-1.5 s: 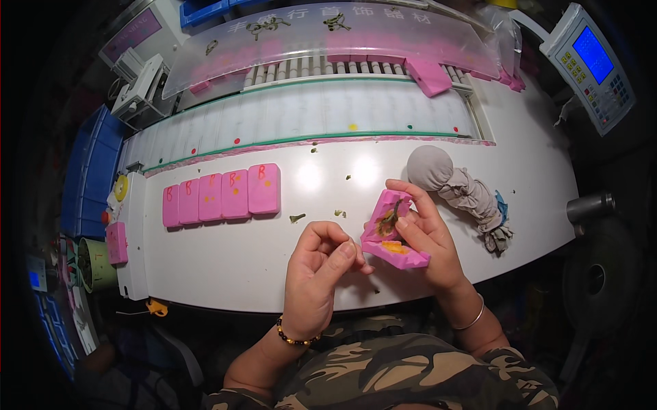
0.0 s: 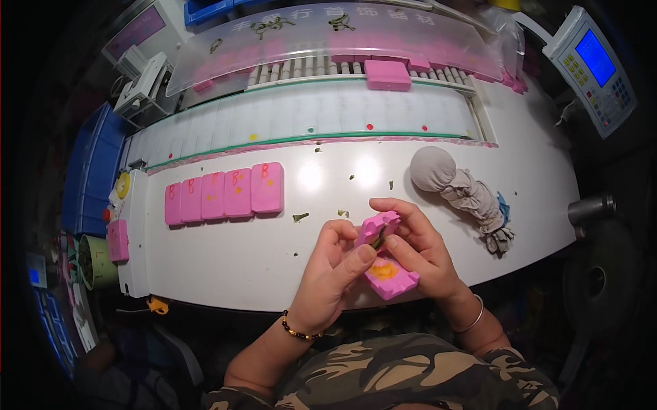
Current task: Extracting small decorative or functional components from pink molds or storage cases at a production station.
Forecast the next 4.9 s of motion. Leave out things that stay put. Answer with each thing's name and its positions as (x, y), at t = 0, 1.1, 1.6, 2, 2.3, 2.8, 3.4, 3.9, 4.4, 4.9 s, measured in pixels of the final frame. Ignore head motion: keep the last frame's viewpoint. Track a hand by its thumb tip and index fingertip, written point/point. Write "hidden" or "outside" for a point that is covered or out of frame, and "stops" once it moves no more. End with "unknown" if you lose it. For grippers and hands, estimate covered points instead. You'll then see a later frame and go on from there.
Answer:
open pink rubber mold with yellow cavity: (385, 256) (331, 264) (332, 260) (322, 239) (327, 249) (341, 259) (347, 265) (351, 242) (359, 234) (359, 234)
closed pink rubber mold block: (388, 75) (339, 75) (393, 50) (392, 56) stops
dark green wax ring with stem: (377, 241) hidden hidden (317, 228) (323, 225) (338, 240) (341, 253) (391, 251) (404, 256) (396, 229)
left hand: (367, 247)/(361, 230) (321, 234)/(332, 242) (320, 231)/(331, 237) (290, 209)/(322, 215) (298, 194)/(333, 214) (329, 203)/(341, 223) (338, 211)/(339, 231) (344, 176)/(358, 206) (349, 169)/(371, 191) (348, 172)/(374, 189)
right hand: (389, 243)/(372, 204) (343, 92)/(352, 57) (387, 62)/(397, 42) (366, 188)/(353, 157) (347, 304)/(339, 292) (370, 270)/(366, 255) (361, 257)/(365, 246) (406, 281)/(409, 280) (418, 262)/(430, 263) (421, 225)/(416, 216)

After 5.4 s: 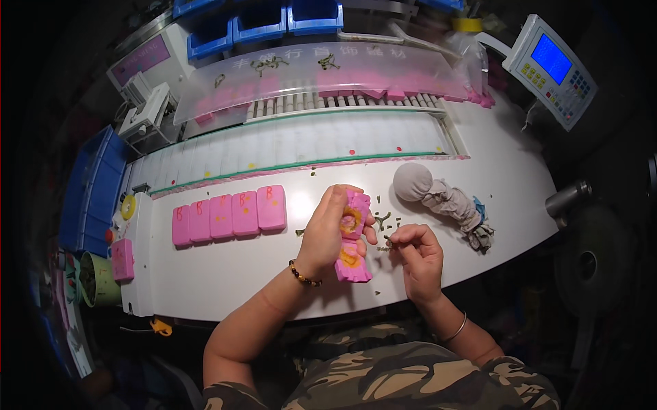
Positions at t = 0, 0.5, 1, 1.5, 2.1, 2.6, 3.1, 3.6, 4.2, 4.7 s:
dark green wax ring with stem: (390, 240) (390, 242) (384, 231) (379, 230) (379, 227) (384, 228) (377, 230) (376, 232) (374, 230) (379, 227)
right hand: (400, 241)/(402, 239) (402, 242)/(403, 242) (399, 229)/(398, 222) (390, 237)/(391, 231) (392, 237)/(389, 230) (399, 232)/(398, 223) (390, 233)/(388, 224) (392, 241)/(390, 236) (384, 241)/(386, 234) (398, 237)/(391, 230)

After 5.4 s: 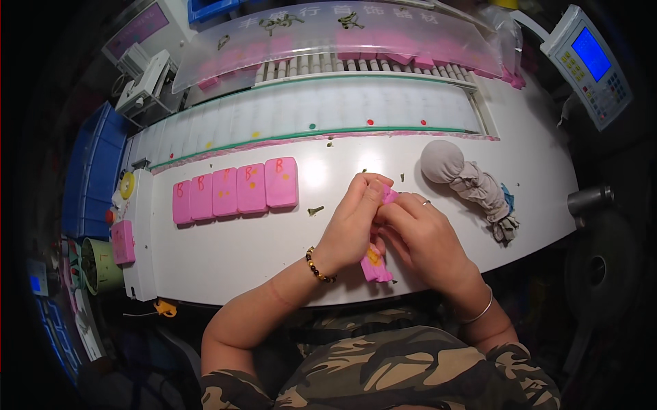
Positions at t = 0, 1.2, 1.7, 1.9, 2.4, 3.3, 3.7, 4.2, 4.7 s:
open pink rubber mold with yellow cavity: (377, 241) (410, 239) (425, 229) (427, 230) (419, 237) (414, 233) (411, 242) (408, 244) (380, 225)
left hand: (373, 179)/(390, 187) (402, 172)/(407, 182) (407, 166)/(412, 178) (409, 167)/(413, 178) (406, 172)/(410, 184) (404, 173)/(408, 184) (404, 177)/(409, 188) (400, 179)/(406, 188) (366, 170)/(392, 176)
right hand: (387, 230)/(388, 221) (398, 228)/(390, 211) (401, 222)/(396, 209) (402, 223)/(398, 210) (405, 228)/(402, 216) (404, 225)/(402, 217) (402, 226)/(398, 219) (402, 227)/(400, 222) (414, 214)/(416, 209)

